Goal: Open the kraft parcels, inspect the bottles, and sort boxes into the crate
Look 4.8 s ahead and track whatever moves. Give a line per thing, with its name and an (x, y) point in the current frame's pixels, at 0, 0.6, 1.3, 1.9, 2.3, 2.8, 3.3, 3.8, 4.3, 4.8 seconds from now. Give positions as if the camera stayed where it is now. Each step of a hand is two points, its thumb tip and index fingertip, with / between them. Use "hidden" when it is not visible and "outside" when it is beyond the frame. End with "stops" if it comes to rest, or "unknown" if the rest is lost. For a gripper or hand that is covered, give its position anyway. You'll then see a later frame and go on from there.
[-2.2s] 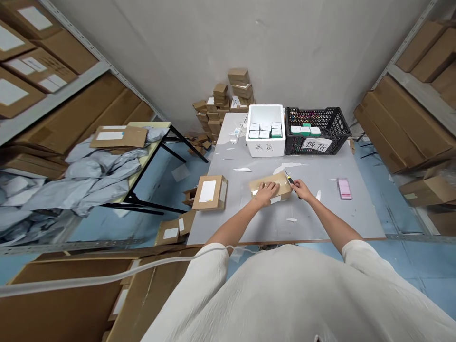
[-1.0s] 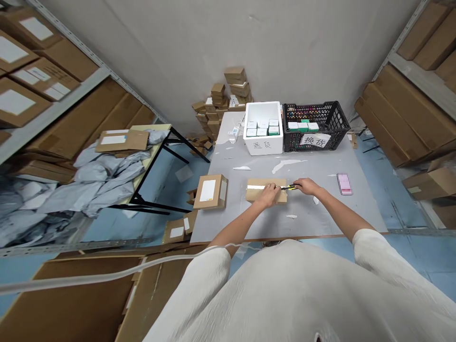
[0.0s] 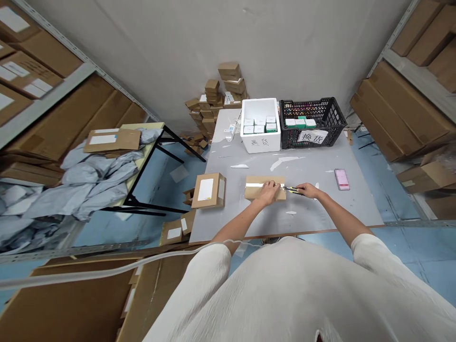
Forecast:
yellow and black utility knife: (294, 190) (296, 186) (294, 190) (294, 190) (296, 188) (295, 187) (305, 184) (312, 190) stops
left hand: (275, 201)/(280, 188) (275, 187)/(278, 176) (275, 186)/(279, 177) (276, 187)/(278, 176) (275, 186)/(277, 177) (275, 186)/(277, 178) (274, 188)/(275, 178) (267, 198)/(267, 187) (266, 196)/(267, 189) (255, 190)/(247, 179)
right hand: (295, 192)/(295, 195) (300, 187)/(300, 189) (297, 195)/(294, 189) (295, 193)/(293, 188) (298, 191)/(296, 186) (297, 190)/(297, 186) (307, 190)/(307, 186) (308, 193)/(311, 190) (299, 189)/(299, 186) (285, 190)/(283, 180)

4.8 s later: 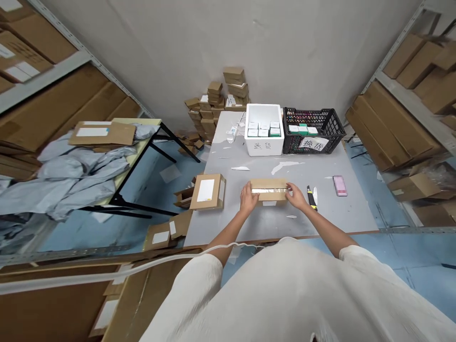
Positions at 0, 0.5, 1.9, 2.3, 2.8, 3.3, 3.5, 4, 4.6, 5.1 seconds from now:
left hand: (257, 193)/(249, 181) (258, 194)/(249, 180) (258, 210)/(265, 200) (254, 209)/(253, 191) (255, 209)/(256, 180) (256, 210)/(257, 181) (256, 210)/(256, 182) (258, 211)/(256, 182) stops
right hand: (287, 193)/(285, 183) (288, 184)/(288, 176) (277, 190)/(282, 177) (278, 191)/(282, 176) (287, 186)/(288, 175) (299, 188)/(302, 179) (298, 189)/(297, 180) (265, 195)/(260, 193) (266, 198)/(263, 192) (269, 199)/(264, 191)

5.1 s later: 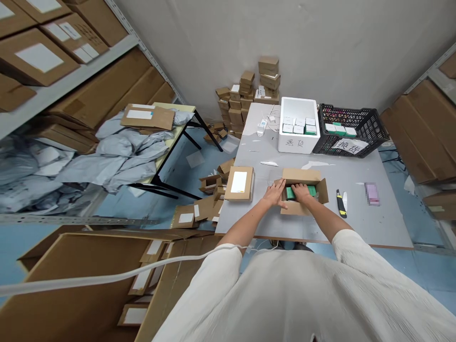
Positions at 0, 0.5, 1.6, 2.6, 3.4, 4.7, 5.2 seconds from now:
long kraft cardboard box: (301, 191) (300, 191) (297, 189) (298, 188) (299, 182) (293, 161) (292, 158)
green and white product box: (301, 192) (296, 191) (344, 173) (335, 191) stops
left hand: (289, 209)/(286, 180) (287, 208)/(285, 178) (283, 206)/(283, 185) (282, 189)/(275, 175) (276, 179)/(277, 178) (279, 157)/(277, 154) (281, 160)/(277, 155)
right hand: (297, 196)/(292, 188) (301, 196)/(297, 186) (340, 173)/(349, 168) (333, 187)/(333, 181) (325, 179)/(324, 182) (313, 155)/(312, 159) (312, 161)/(308, 164)

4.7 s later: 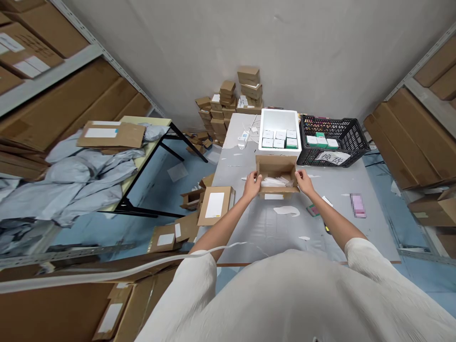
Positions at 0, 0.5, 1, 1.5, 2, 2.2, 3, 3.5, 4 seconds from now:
green and white product box: (318, 207) (318, 207) (318, 207) (320, 207) (304, 215) stops
left hand: (260, 176)/(258, 172) (263, 178)/(259, 172) (270, 190)/(267, 176) (303, 211)/(305, 200) (299, 220)/(297, 202) (297, 221)/(295, 203) (302, 217)/(298, 203) (298, 221)/(303, 205) (296, 219)/(301, 210)
right hand: (295, 172)/(295, 175) (295, 178)/(292, 180) (312, 189)/(309, 187) (318, 210)/(321, 197) (306, 221)/(302, 206) (305, 221)/(302, 208) (308, 216)/(309, 217) (306, 219)/(302, 206) (312, 213)/(310, 206)

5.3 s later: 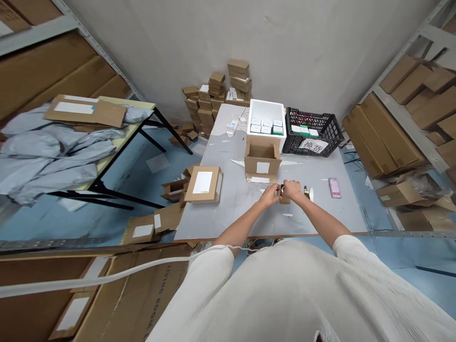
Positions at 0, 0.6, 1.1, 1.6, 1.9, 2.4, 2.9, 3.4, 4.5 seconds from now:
light green bottle: (283, 190) (288, 185) (290, 177) (288, 175) (290, 175) (289, 177) (288, 177) (288, 176) (291, 176)
left hand: (280, 198)/(280, 192) (281, 197)/(282, 184) (287, 188)/(286, 176) (286, 179)/(284, 171) (285, 178)/(285, 170) (289, 182)/(286, 171) (290, 182)/(285, 171) (288, 176)/(282, 172) unknown
right hand: (284, 193)/(284, 188) (292, 184)/(292, 178) (298, 166)/(303, 161) (291, 177)/(287, 174) (294, 178)/(292, 174) (294, 178)/(294, 176) (293, 179)/(294, 178) (294, 178)/(293, 175) (290, 183)/(295, 169)

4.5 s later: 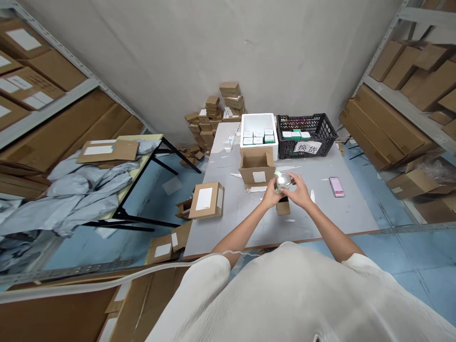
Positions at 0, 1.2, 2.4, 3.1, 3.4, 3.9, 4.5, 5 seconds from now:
light green bottle: (282, 181) (299, 191) (284, 189) (284, 194) (283, 197) (282, 197) hidden hidden
right hand: (282, 189)/(285, 174) (297, 191)/(303, 185) (285, 192)/(283, 177) (285, 199)/(279, 185) (284, 203)/(280, 195) (293, 195)/(288, 192) (286, 198)/(285, 193) (287, 197)/(284, 191)

